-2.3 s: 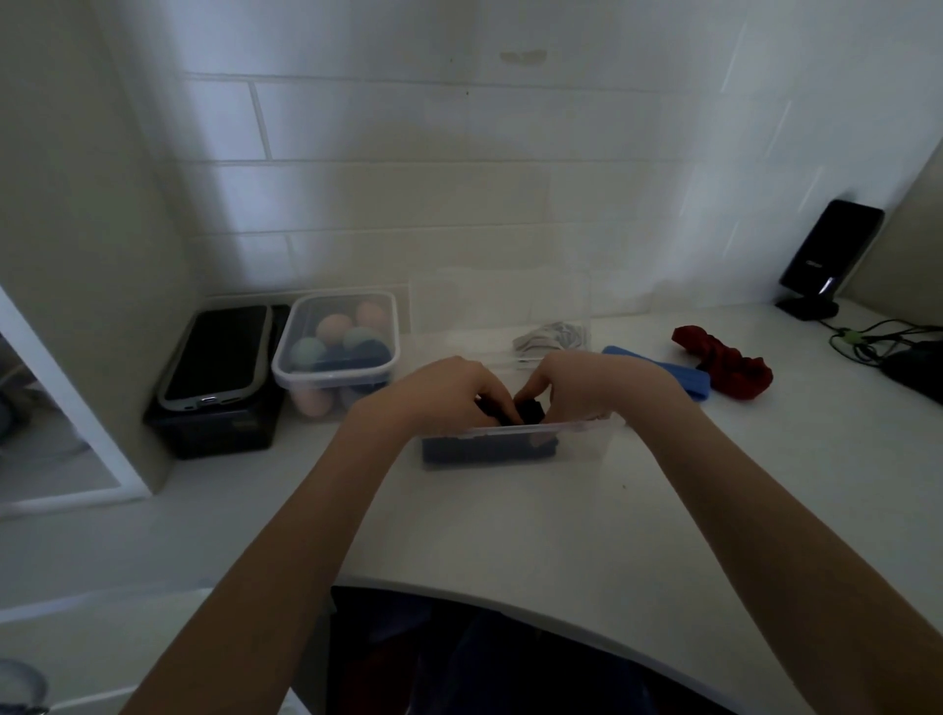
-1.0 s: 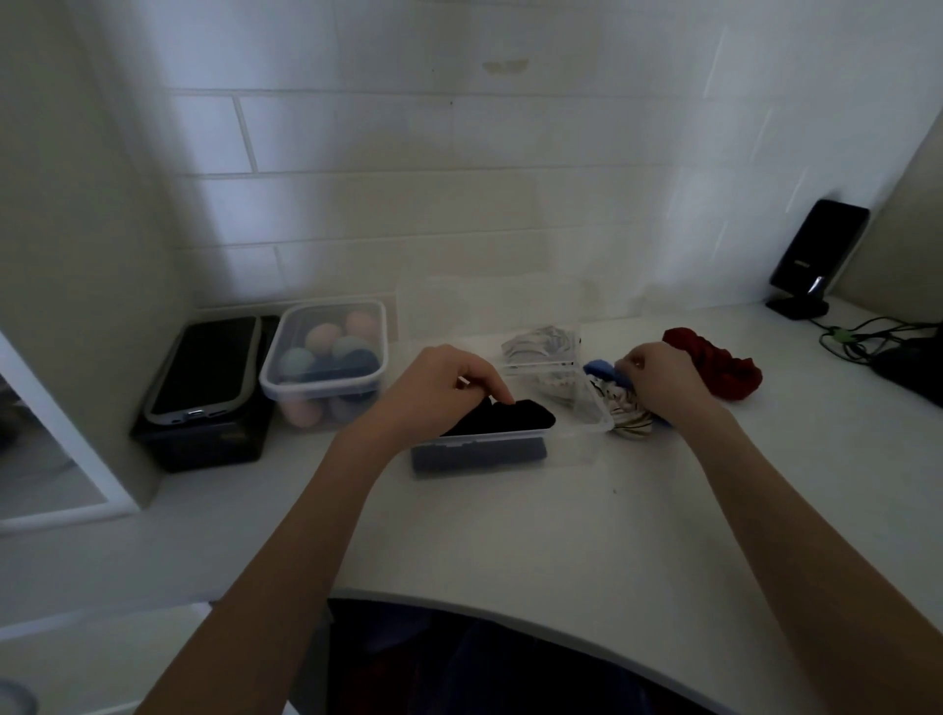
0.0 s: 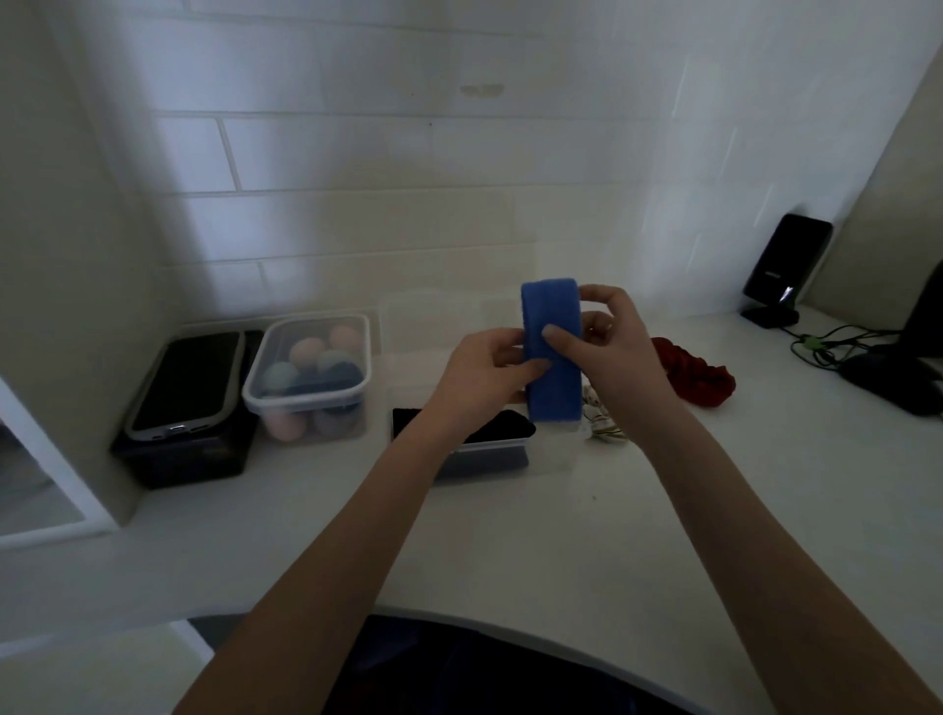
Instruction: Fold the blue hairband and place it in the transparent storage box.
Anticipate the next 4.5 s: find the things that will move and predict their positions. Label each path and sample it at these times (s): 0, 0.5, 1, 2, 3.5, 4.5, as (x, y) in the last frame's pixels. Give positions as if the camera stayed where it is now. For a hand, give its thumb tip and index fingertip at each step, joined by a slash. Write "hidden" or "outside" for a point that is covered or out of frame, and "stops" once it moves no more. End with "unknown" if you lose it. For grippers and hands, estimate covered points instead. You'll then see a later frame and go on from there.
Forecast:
blue hairband: (553, 349) (531, 349) (540, 350) (540, 376) (536, 425) (598, 422)
left hand: (547, 358)/(549, 340) (537, 345)/(547, 344) (523, 349)/(542, 338) (545, 396)/(524, 342) (507, 435)/(518, 429) (446, 393)/(461, 390)
right hand: (542, 325)/(568, 293) (537, 350)/(531, 334) (545, 355)/(539, 334) (543, 355)/(528, 329) (534, 431)/(522, 426) (562, 358)/(553, 351)

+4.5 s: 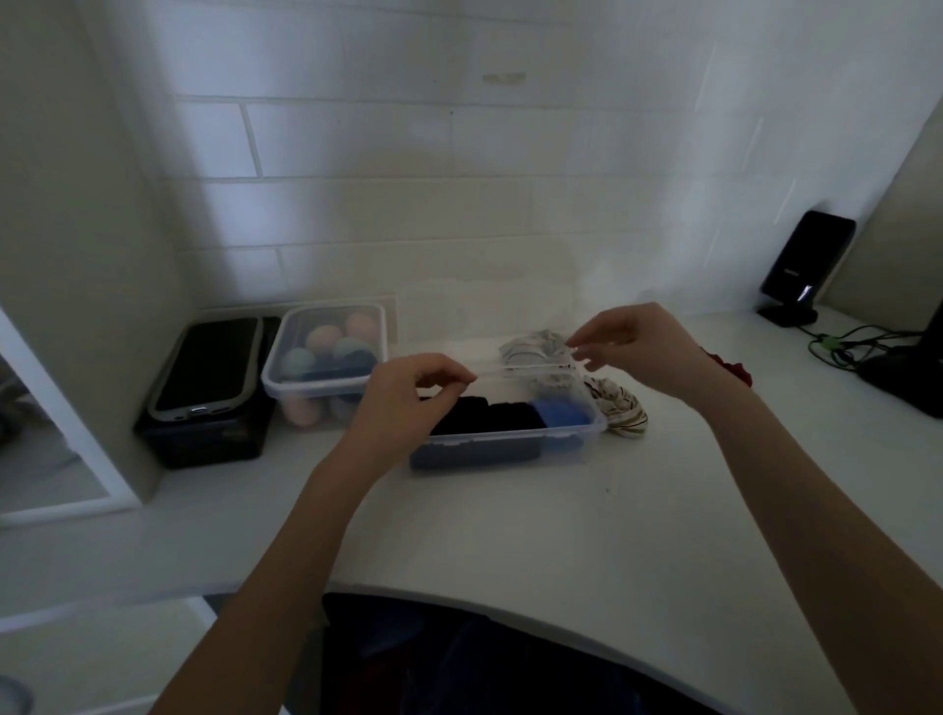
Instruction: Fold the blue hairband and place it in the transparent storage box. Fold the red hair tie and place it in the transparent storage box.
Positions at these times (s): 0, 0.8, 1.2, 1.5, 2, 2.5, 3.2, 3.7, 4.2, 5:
black fabric hair accessory: (497, 417) (497, 417) (518, 416) (554, 419) stops
red scrunchie: (732, 370) (732, 370) (707, 366) (656, 346) (613, 315) (544, 286) (532, 304) (516, 313) (511, 324) (517, 335)
transparent storage box with hinged lid: (505, 431) (507, 430) (523, 429) (559, 433) (551, 436) stops
left hand: (463, 382)/(478, 380) (474, 413)/(488, 396) (497, 415)/(509, 395) (530, 413)/(543, 398) (573, 341)/(577, 309) (469, 291)/(501, 279) (519, 339)/(499, 304) (499, 357)/(505, 288) (515, 358)/(511, 298) (512, 377)/(505, 303)
right hand: (579, 351)/(570, 343) (567, 362)/(551, 349) (659, 377)/(658, 366) (664, 356)/(652, 333) (583, 307)/(572, 286) (536, 332)/(538, 287) (528, 333)/(524, 280) (522, 334)/(517, 303) (526, 332)/(531, 316) (547, 349)/(527, 329)

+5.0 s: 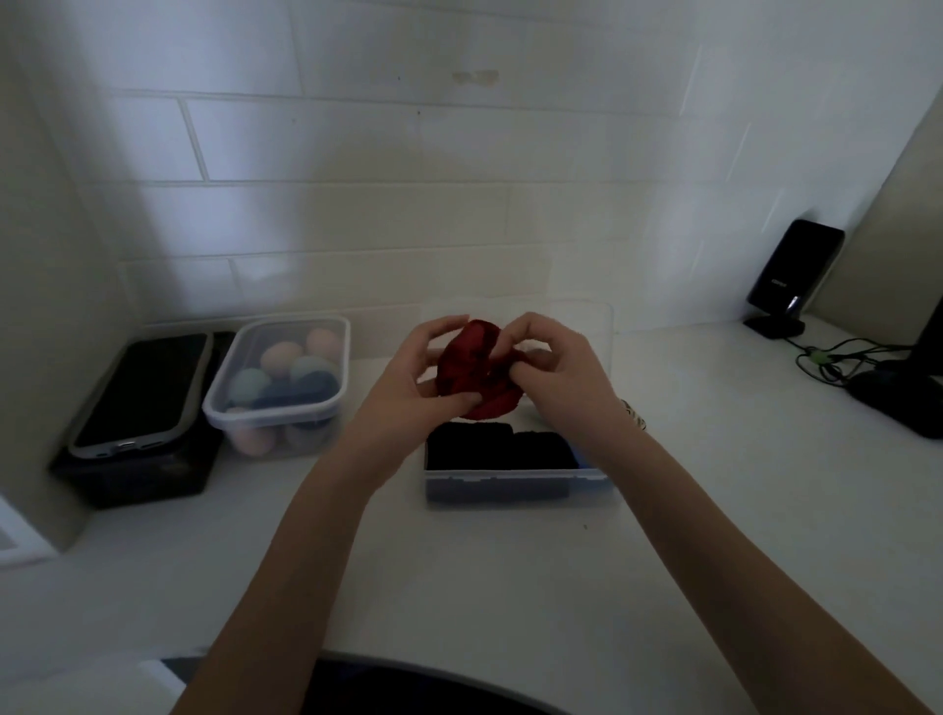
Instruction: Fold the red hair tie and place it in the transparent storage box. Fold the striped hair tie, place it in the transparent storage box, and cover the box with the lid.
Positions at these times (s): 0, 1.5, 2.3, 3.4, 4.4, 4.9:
red scrunchie: (477, 370) (475, 452) (458, 458) (488, 465) stops
striped hair tie: (631, 416) (631, 416) (631, 416) (631, 416) (594, 397) (642, 407)
left hand: (482, 404)/(474, 322) (450, 465)/(455, 443) (462, 477)/(461, 439) (432, 418)/(455, 409) (507, 464)/(505, 448) (574, 436)/(571, 347)
right hand: (520, 373)/(497, 353) (474, 488)/(476, 460) (474, 459)/(472, 434) (617, 394)/(606, 392) (626, 418)/(626, 426) (604, 329)/(618, 378)

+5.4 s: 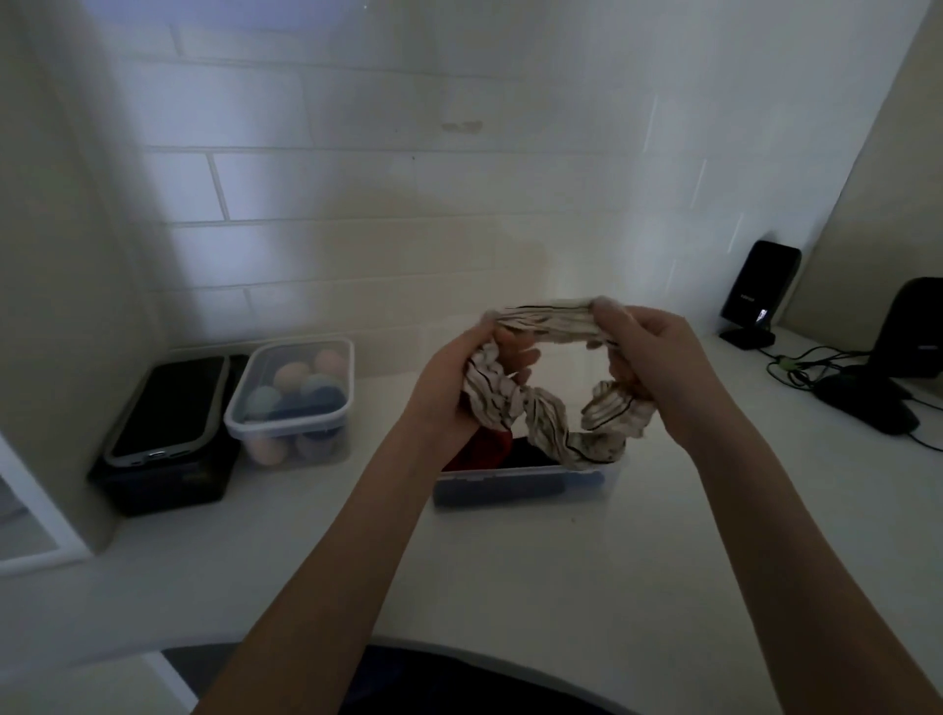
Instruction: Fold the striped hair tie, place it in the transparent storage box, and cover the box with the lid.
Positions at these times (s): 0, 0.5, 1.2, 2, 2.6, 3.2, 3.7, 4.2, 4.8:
striped hair tie: (557, 383) (532, 373) (551, 379) (539, 385) (548, 373) (544, 428) (548, 439) (544, 453) (553, 459)
left hand: (494, 322)/(520, 339) (520, 343)/(499, 292) (551, 349)/(563, 345) (525, 382)/(519, 318) (528, 395)/(532, 340) (513, 451)/(530, 403) (525, 442)/(553, 408) (526, 462)/(498, 448) (533, 447)/(535, 458)
right hand: (595, 295)/(587, 343) (561, 354)/(550, 341) (564, 345)/(556, 338) (554, 348)/(574, 360) (580, 323)/(576, 325) (571, 420)/(557, 406) (561, 426)/(553, 416) (580, 462)/(559, 444) (564, 443)/(557, 430)

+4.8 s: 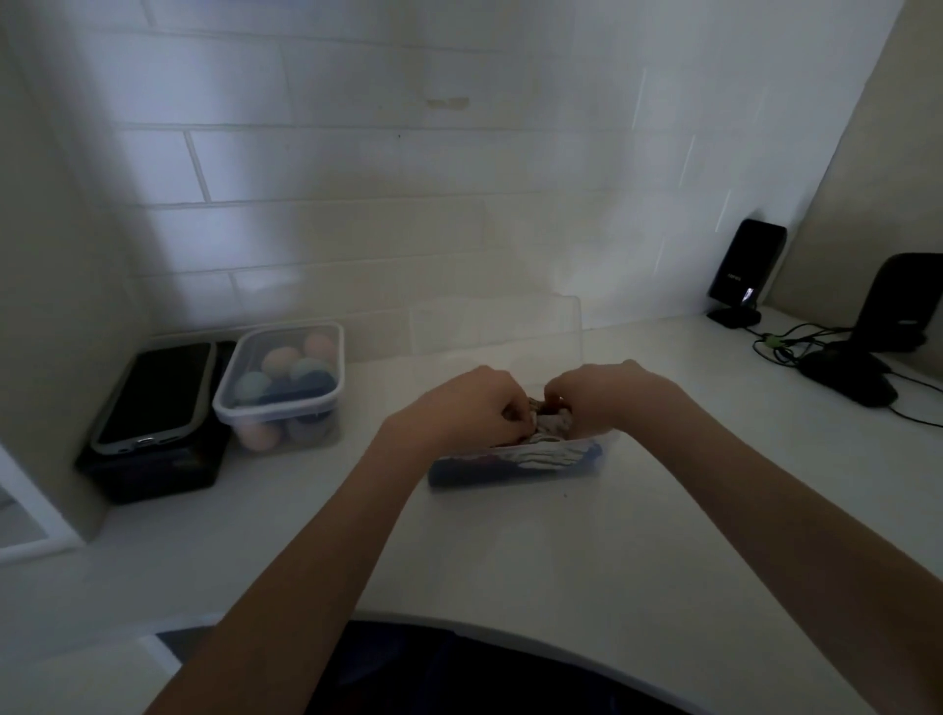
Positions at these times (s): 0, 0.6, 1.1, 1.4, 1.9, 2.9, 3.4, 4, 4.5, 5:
striped hair tie: (545, 436) (536, 435) (536, 442) (530, 439) (529, 440) (499, 433) stops
transparent storage box with hinged lid: (517, 450) (517, 450) (517, 450) (517, 450) (517, 450) (496, 437) (495, 437) (489, 432) (480, 415) (426, 367)
left hand: (525, 425)/(527, 436) (504, 448)/(504, 373) (494, 436)/(505, 386) (507, 447)/(510, 400) (448, 421)/(495, 430) (370, 372)/(418, 398) (418, 414)/(430, 406) (464, 451)/(451, 411) (474, 446)/(461, 420) (426, 394)/(409, 354)
right hand: (556, 422)/(548, 409) (571, 438)/(575, 411) (563, 437)/(547, 413) (565, 435)/(549, 412) (567, 410)/(544, 426) (597, 362)/(574, 395) (549, 409)/(540, 384) (529, 439)/(517, 394) (507, 444)/(484, 412) (444, 393)/(428, 360)

